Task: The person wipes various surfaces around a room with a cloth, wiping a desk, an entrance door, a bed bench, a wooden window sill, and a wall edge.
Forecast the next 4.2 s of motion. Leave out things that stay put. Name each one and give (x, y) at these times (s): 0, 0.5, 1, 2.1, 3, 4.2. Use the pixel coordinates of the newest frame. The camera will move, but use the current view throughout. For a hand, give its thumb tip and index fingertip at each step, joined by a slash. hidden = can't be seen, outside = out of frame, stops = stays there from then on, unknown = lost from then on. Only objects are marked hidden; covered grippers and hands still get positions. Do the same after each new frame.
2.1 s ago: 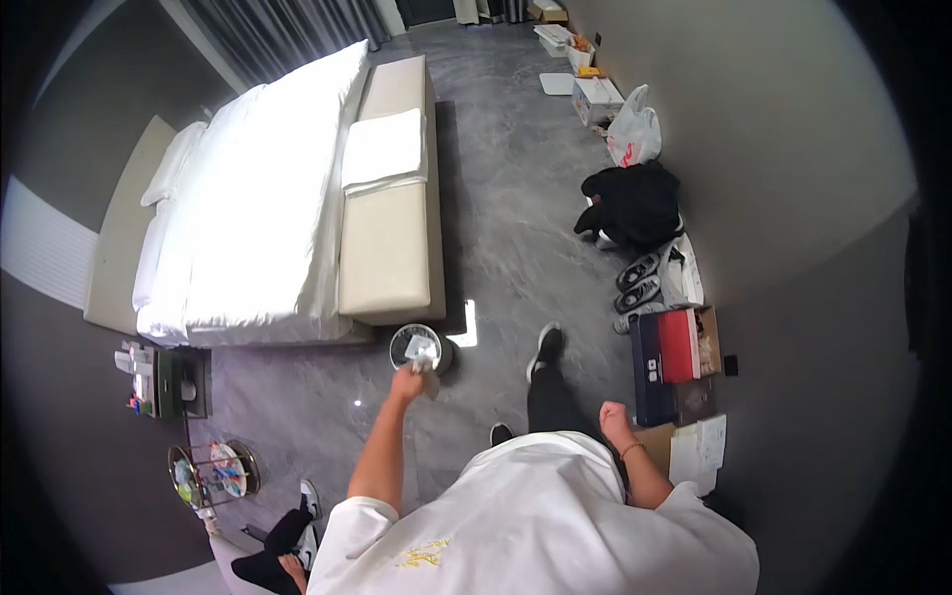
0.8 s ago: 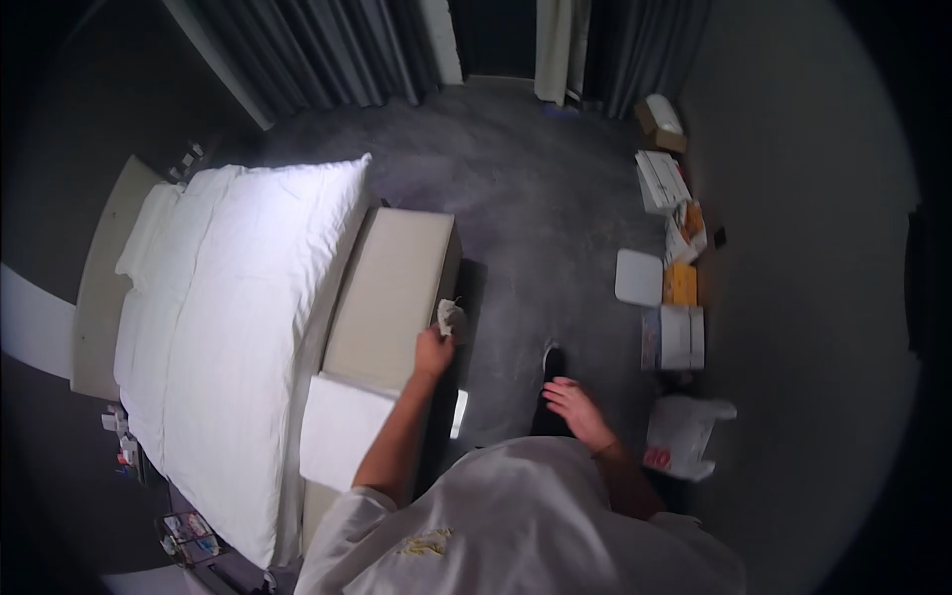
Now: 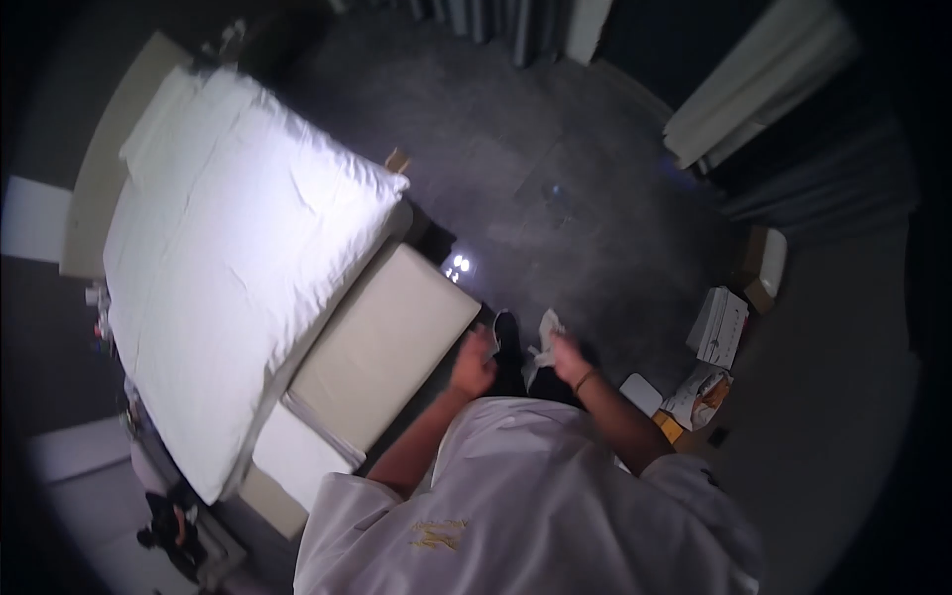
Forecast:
gray cleaning cloth: (549, 333) (496, 281) hidden (463, 289) (424, 259) (411, 261)
left hand: (487, 358)/(490, 330) (407, 278)/(392, 272) stops
right hand: (550, 327)/(546, 324) (496, 281)/(493, 273) (419, 254)/(422, 256) (459, 288)/(460, 285) (426, 264)/(428, 255) (420, 264)/(411, 255)

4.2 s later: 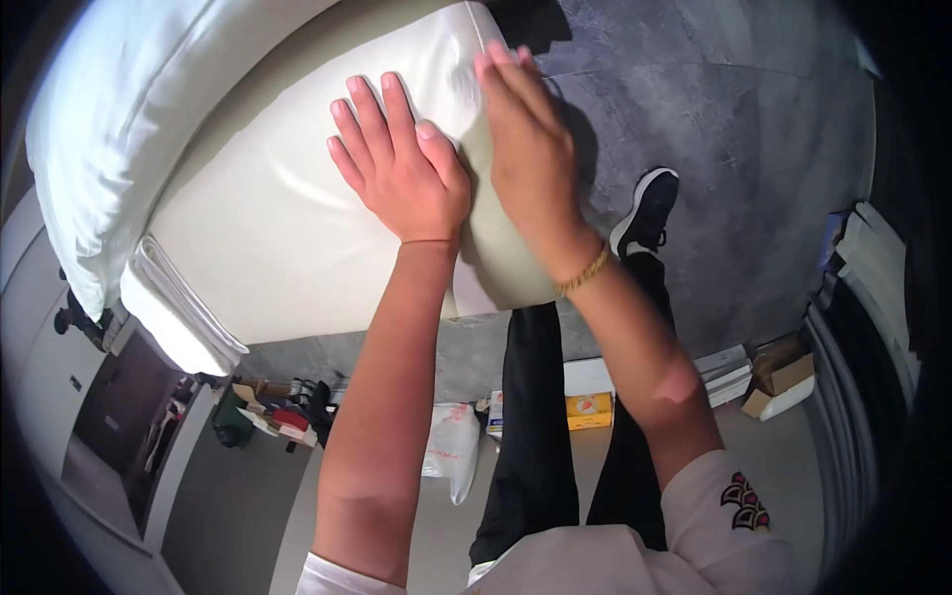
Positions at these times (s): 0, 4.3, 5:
gray cleaning cloth: (473, 77) (372, 395) (509, 395)
right hand: (497, 103)/(486, 63) (361, 361)/(346, 374) (524, 385)/(513, 395)

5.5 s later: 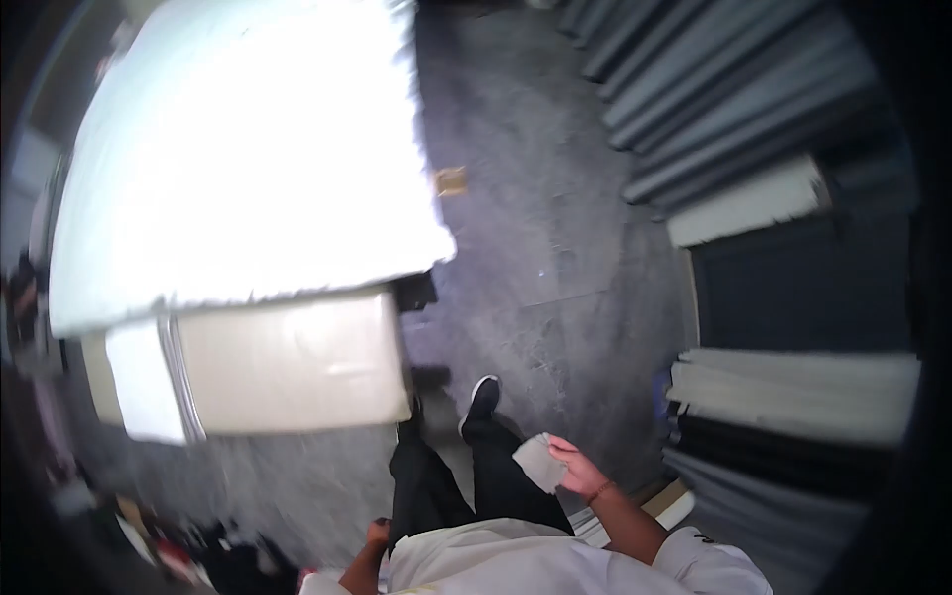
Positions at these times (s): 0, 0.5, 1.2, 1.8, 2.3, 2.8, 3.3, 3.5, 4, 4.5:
gray cleaning cloth: (538, 463) (603, 486) (623, 471) (750, 340) (814, 241) (829, 200) (807, 137) (810, 145) (821, 174) (807, 138)
gray curtain with black lining: (714, 89) (714, 89) (714, 89) (714, 89) (707, 15) (650, 9) outside stops
cream sheer curtain: hidden outside outside outside outside (780, 40) (760, 27) (758, 26) (761, 22) (768, 20)
left hand: (391, 515)/(389, 515) (418, 407)/(420, 411) (493, 366)/(487, 364) (664, 207)/(659, 202) (792, 143)/(794, 143) (764, 89)/(763, 82) (751, 70)/(748, 65) (749, 66)/(747, 61) (753, 73)/(751, 69) (758, 73)/(760, 70)
right hand: (550, 445)/(536, 437) (610, 491)/(611, 478) (630, 465)/(630, 458) (757, 343)/(754, 338) (815, 247)/(816, 241) (825, 199)/(829, 196) (802, 131)/(808, 132) (808, 145)/(812, 142) (817, 170)/(823, 171) (800, 129)/(806, 129)

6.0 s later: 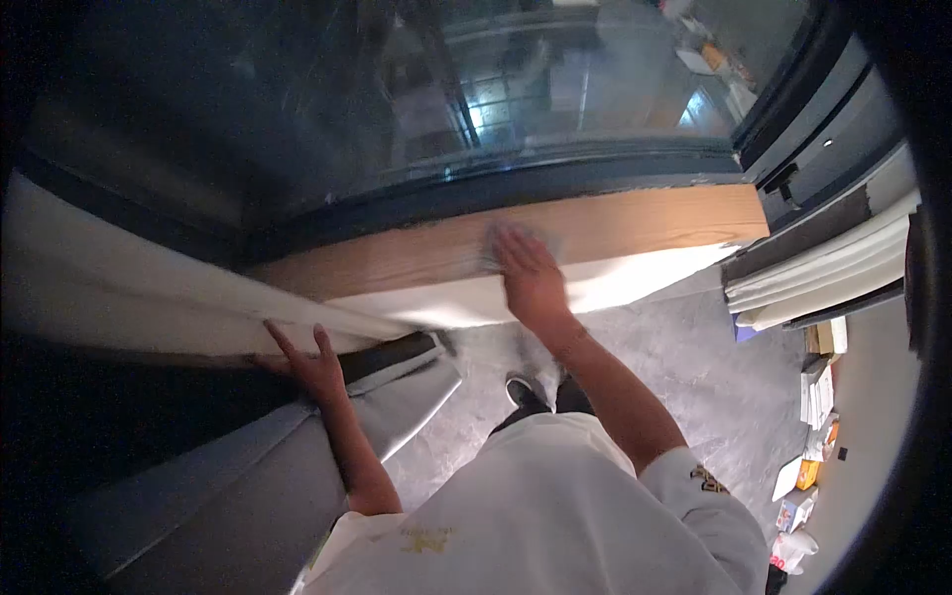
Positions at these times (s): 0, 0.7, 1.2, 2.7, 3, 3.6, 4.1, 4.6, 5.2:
gray cleaning cloth: (519, 247) (516, 245) (332, 272) (326, 280) (447, 248) (692, 217) (754, 215) (591, 249) (382, 274)
gray curtain with black lining: (253, 454) (248, 478) (217, 519) (209, 444) (226, 413) (299, 372) (318, 364) (276, 377) (241, 422)
cream sheer curtain: (171, 297) (167, 321) (155, 369) (187, 345) (207, 317) (233, 292) (238, 286) (240, 289) (213, 327)
left hand: (311, 325)/(264, 322) (237, 351)/(233, 357) (231, 383)/(217, 387) (202, 337)/(192, 340) (216, 312)/(208, 317) (238, 277)/(219, 295) (246, 280)/(225, 284) (255, 285)/(242, 290) (222, 329)/(212, 338)
right hand: (508, 269)/(498, 242) (478, 272)/(496, 226) (306, 315)/(312, 268) (331, 303)/(312, 298) (455, 279)/(430, 265) (694, 242)/(680, 206) (745, 234)/(744, 197) (573, 262)/(581, 226) (370, 295)/(362, 266)

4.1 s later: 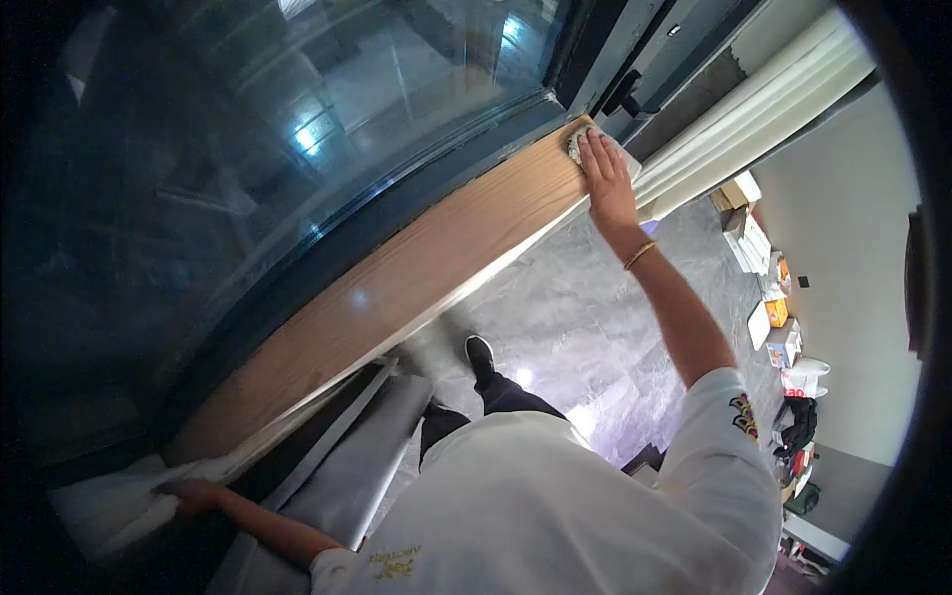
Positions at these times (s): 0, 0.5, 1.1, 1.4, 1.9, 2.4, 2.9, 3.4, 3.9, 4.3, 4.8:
gray cleaning cloth: (599, 152) (406, 307) (250, 410) (221, 426) (207, 432) (262, 408) (428, 304) (598, 173) (584, 133) (595, 145) (526, 236)
gray curtain with black lining: (260, 506) (240, 534) (246, 583) (260, 592) (273, 591) (250, 579) (244, 570) (263, 535) (284, 516) (284, 509) (273, 520)
cream sheer curtain: (164, 483) (167, 483) (173, 523) (178, 531) (187, 533) (171, 529) (141, 521) (146, 505) (147, 494) (141, 487) (139, 491)
left hand: (164, 476)/(155, 488) (173, 474)/(169, 481) (179, 522)/(180, 529) (192, 535)/(193, 544) (207, 543)/(207, 551) (178, 524)/(175, 530) (156, 512)/(151, 520) (143, 493)/(146, 499) (145, 485)/(155, 493) (140, 476)/(145, 484) (143, 482)/(146, 483)
right hand: (596, 177)/(578, 137) (396, 326)/(383, 290) (255, 432)/(232, 413) (230, 451)/(210, 434) (219, 449)/(209, 446) (279, 430)/(260, 431) (445, 331)/(410, 332) (595, 196)/(579, 183) (596, 136)/(587, 121) (607, 150)/(599, 137) (515, 254)/(507, 227)

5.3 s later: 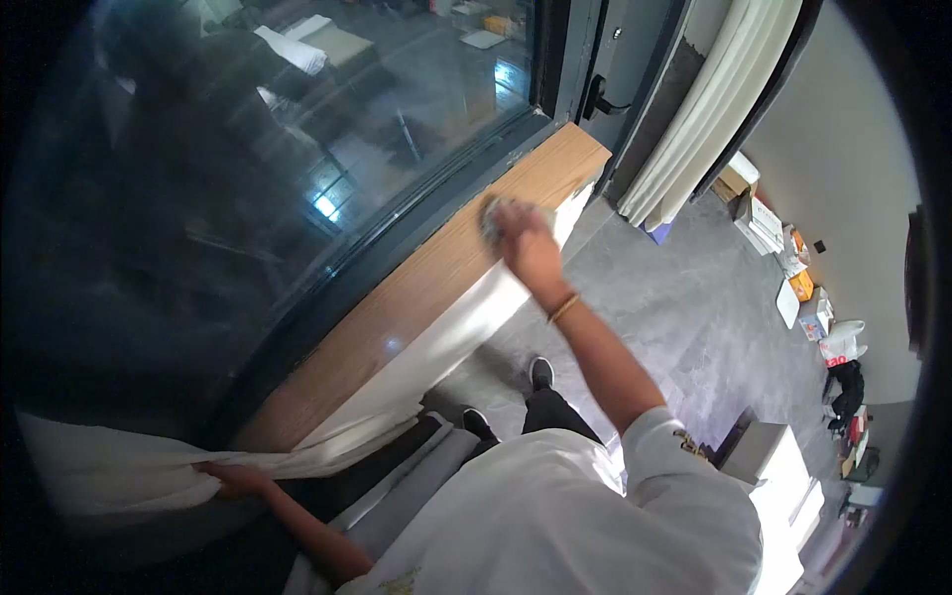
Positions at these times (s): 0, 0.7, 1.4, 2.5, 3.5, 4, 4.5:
gray cleaning cloth: (513, 222) (484, 226) (292, 409) (277, 447) (573, 176) (645, 182) (695, 281)
gray curtain with black lining: (320, 506) (322, 532) outside outside (342, 513) (367, 473) (422, 433)
cream sheer curtain: (186, 469) (198, 494) (196, 541) (200, 546) (190, 473) (203, 447) hidden
left hand: (202, 458)/(193, 464) (204, 489)/(209, 498) (222, 532)/(218, 537) (205, 545)/(207, 548) (193, 451)/(193, 460) (237, 420)/(225, 441) (621, 318)/(617, 305)
right hand: (510, 234)/(499, 208) (469, 248)/(460, 219) (289, 433)/(277, 416) (289, 466)/(282, 466) (591, 188)/(575, 189) (657, 181)/(647, 164) (725, 278)/(706, 263)

